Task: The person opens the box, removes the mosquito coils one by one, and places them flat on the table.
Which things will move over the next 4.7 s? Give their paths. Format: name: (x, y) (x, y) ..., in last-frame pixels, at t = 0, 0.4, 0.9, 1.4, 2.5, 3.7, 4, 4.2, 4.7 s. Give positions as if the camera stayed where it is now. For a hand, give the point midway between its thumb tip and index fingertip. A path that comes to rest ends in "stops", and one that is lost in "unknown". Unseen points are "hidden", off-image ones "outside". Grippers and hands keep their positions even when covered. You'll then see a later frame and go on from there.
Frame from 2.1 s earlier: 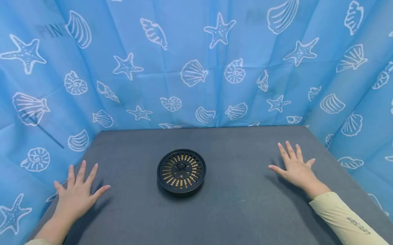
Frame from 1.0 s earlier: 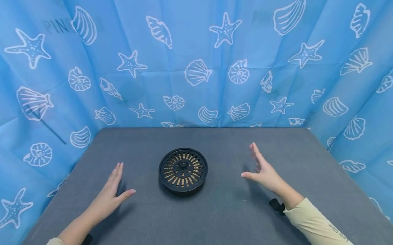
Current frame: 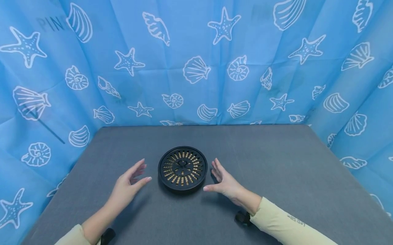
left hand: (151, 168) (166, 164) (176, 159) (183, 157) (186, 159) stops
right hand: (214, 172) (208, 173) (205, 171) unknown

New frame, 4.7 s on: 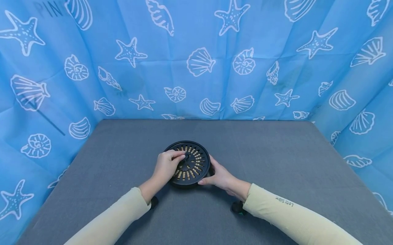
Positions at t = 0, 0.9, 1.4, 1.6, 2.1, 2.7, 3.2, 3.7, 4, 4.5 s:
black round slotted lid: (187, 162) (186, 162) (186, 160) (183, 158) (171, 156) (150, 156) (138, 157) (131, 158) (128, 159) (131, 162)
left hand: (189, 154) (189, 153) (188, 150) (185, 149) (171, 147) (149, 148) (137, 149) (130, 150) (129, 151) (130, 154)

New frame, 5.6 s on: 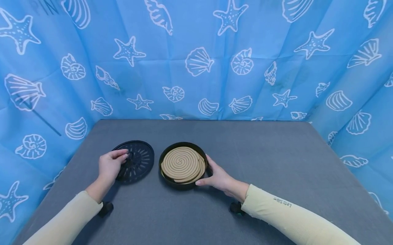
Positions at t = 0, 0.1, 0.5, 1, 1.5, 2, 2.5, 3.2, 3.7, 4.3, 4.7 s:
left hand: (131, 152) (131, 151) (131, 146) (136, 148) (132, 148) (140, 155) (158, 158) (164, 160) stops

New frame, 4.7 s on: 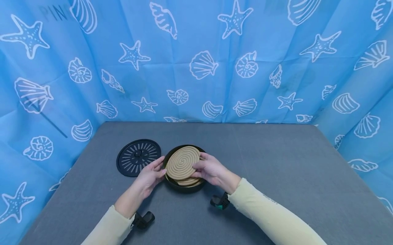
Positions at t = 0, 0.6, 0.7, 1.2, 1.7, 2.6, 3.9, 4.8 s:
tan spiral mosquito coil: (183, 163) (195, 154) (198, 151) (208, 144) (217, 138) (226, 133) (223, 135) (223, 136)
right hand: (197, 159) (211, 151) (214, 149) (225, 142) (234, 138) (241, 134) (237, 137) (241, 143)

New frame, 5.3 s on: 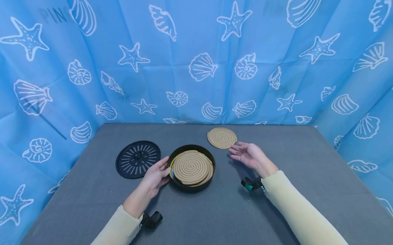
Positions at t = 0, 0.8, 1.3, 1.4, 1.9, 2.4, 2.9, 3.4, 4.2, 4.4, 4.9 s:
tan spiral mosquito coil: (191, 167) (191, 167) (191, 167) (191, 167) (187, 167) (187, 166) (186, 166) (185, 165) (190, 163) (193, 162) (204, 158)
right hand: (242, 145) (225, 153) (218, 155) (217, 155) (214, 155) (215, 154) (209, 153) (200, 157) (206, 157) (210, 156) (222, 151)

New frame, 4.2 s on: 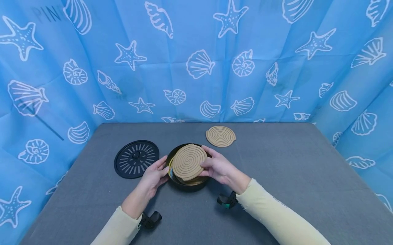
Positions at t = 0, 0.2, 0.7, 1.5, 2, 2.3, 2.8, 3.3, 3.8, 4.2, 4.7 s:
tan spiral mosquito coil: (190, 161) (192, 160) (203, 155) (225, 144) (239, 139) (249, 135) (259, 134) (263, 135) (261, 134) stops
right hand: (206, 155) (210, 153) (221, 148) (246, 139) (259, 135) (268, 133) (279, 133) (281, 137) (278, 136) stops

